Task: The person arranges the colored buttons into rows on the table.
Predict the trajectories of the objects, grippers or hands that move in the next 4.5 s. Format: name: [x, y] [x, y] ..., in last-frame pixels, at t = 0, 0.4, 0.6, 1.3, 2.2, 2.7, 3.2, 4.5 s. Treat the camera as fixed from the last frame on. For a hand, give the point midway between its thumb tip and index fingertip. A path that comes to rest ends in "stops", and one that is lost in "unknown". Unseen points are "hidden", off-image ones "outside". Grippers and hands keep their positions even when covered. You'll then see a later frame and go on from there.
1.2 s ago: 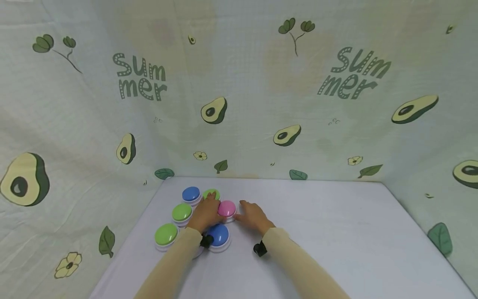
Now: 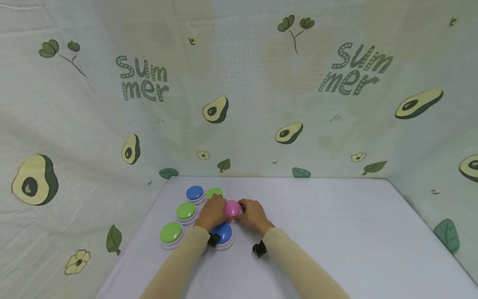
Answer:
light pink button: [233, 209] [236, 209] [240, 208] [256, 205] [270, 202] stops
left hand: [227, 215] [231, 216] [235, 213] [252, 207] [266, 205] [268, 205] [268, 205] [266, 217]
right hand: [237, 214] [240, 212] [244, 211] [261, 207] [277, 206] stops

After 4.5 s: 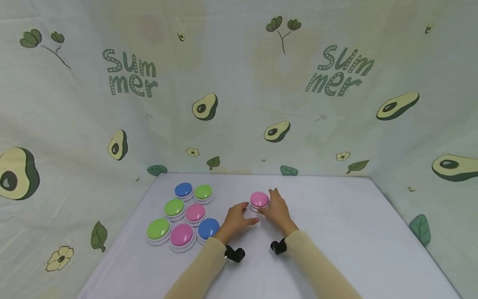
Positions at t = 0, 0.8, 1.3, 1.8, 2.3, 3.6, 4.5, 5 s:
blue button: [208, 230] [209, 228] [209, 228] [208, 229] [209, 229] [229, 218] [261, 206] [279, 203]
left hand: [254, 214] [210, 228] [205, 233] [204, 235] [203, 235] [225, 222] [256, 211] [272, 210]
right hand: [266, 202] [219, 220] [213, 230] [211, 233] [212, 232] [234, 222] [267, 209] [285, 206]

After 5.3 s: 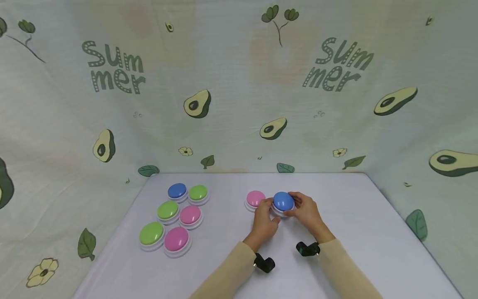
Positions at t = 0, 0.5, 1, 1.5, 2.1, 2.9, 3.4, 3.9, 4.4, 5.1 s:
left hand: [278, 210] [282, 208] [282, 208] [282, 208] [282, 208] [280, 211] [253, 217] [204, 229] [175, 237] [170, 244]
right hand: [289, 205] [289, 202] [288, 202] [288, 202] [288, 202] [290, 199] [273, 196] [229, 217] [209, 231] [188, 240]

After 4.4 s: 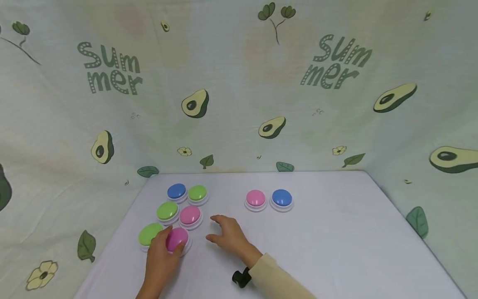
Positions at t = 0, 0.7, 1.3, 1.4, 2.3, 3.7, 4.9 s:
bright pink button: [177, 241] [177, 240] [176, 241] [176, 241] [179, 241] [225, 227] [267, 213]
left hand: [175, 238] [169, 245] [171, 246] [171, 247] [173, 248] [218, 233] [262, 218]
right hand: [208, 231] [188, 241] [184, 244] [183, 244] [184, 244] [230, 230] [274, 215]

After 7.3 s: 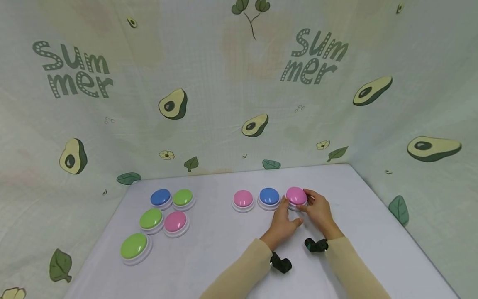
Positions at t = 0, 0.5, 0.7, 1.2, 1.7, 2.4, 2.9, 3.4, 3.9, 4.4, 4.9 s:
right hand: [305, 201] [303, 199] [303, 198] [303, 198] [304, 198] [304, 202] [264, 208] [219, 225] [190, 230] [182, 227] [180, 226]

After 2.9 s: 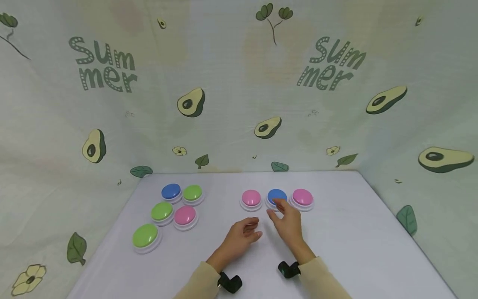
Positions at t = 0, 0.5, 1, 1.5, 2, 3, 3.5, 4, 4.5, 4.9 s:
pink button: [185, 217] [185, 217] [184, 216] [185, 216] [185, 216] [190, 219] [196, 220] [208, 220] [227, 222] [244, 222]
left hand: [263, 229] [201, 214] [182, 214] [179, 216] [178, 220] [184, 224] [192, 225] [203, 226] [222, 226] [238, 228]
right hand: [273, 208] [229, 222] [201, 224] [193, 221] [191, 220] [194, 221] [200, 222] [211, 223] [232, 224] [249, 225]

